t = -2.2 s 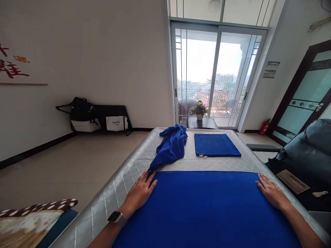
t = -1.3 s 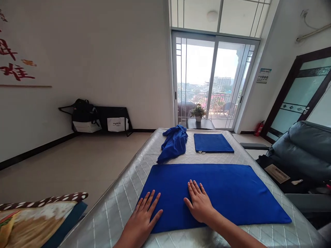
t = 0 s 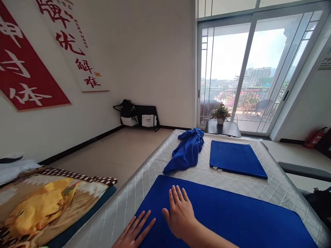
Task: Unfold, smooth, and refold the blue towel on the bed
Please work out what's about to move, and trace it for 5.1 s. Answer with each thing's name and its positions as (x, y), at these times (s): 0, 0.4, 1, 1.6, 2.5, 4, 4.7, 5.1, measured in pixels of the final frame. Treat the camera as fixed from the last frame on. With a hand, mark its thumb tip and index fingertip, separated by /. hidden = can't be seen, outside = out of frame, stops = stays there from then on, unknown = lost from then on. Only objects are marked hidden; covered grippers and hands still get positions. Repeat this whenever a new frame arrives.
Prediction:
right hand: (164, 210)/(170, 191) (156, 197)/(162, 183) (160, 195)/(164, 180) (191, 199)/(196, 186) (286, 224)/(283, 210) (276, 222)/(276, 209) (239, 213)/(239, 199) (169, 202)/(173, 187)

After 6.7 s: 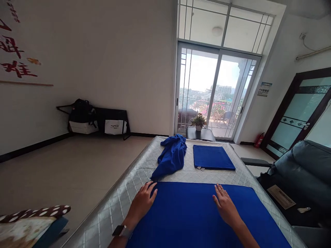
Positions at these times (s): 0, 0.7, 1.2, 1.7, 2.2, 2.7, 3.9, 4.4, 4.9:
left hand: (157, 190)/(157, 183) (160, 194)/(161, 184) (161, 194)/(161, 184) (160, 196)/(161, 186) (163, 199)/(164, 188) (160, 201)/(164, 191) (157, 194)/(158, 184) (154, 196)/(157, 187) (151, 194)/(154, 185)
right hand: (214, 197)/(214, 186) (187, 197)/(190, 185) (245, 198)/(244, 195) (213, 201)/(214, 190) (175, 230)/(181, 208) (253, 231)/(254, 215) (166, 200)/(169, 188) (210, 196)/(209, 185) (243, 196)/(242, 188)

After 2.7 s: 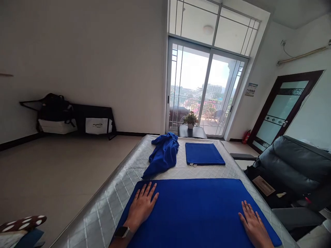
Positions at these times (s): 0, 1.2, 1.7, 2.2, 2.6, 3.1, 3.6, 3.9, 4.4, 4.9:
left hand: (153, 199)/(157, 189) (149, 192)/(150, 183) (146, 194)/(149, 185) (143, 193)/(145, 183) (142, 193)/(146, 185) (142, 191)/(145, 185) (140, 195)/(147, 188) (139, 197)/(146, 189) (138, 198)/(144, 191) (140, 198)/(143, 190)
right hand: (240, 217)/(241, 203) (159, 197)/(162, 185) (202, 189)/(201, 180) (232, 187)/(231, 180) (235, 187)/(235, 180) (184, 194)/(180, 186) (152, 194)/(156, 181) (181, 191)/(184, 179) (229, 186)/(231, 179) (234, 186)/(236, 179)

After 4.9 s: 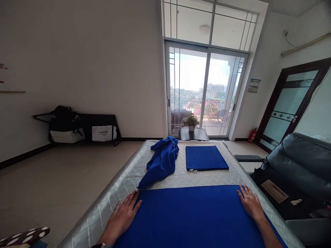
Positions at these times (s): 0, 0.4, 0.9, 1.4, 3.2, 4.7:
left hand: (135, 211)/(139, 201) (134, 209)/(141, 199) (135, 208)/(142, 198) (134, 209)/(142, 200) (146, 208)/(149, 197) (147, 206)/(147, 193)
right hand: (239, 194)/(241, 186) (199, 205)/(199, 192) (144, 233)/(152, 207) (216, 209)/(219, 194) outside/(163, 229) (163, 212)/(167, 197)

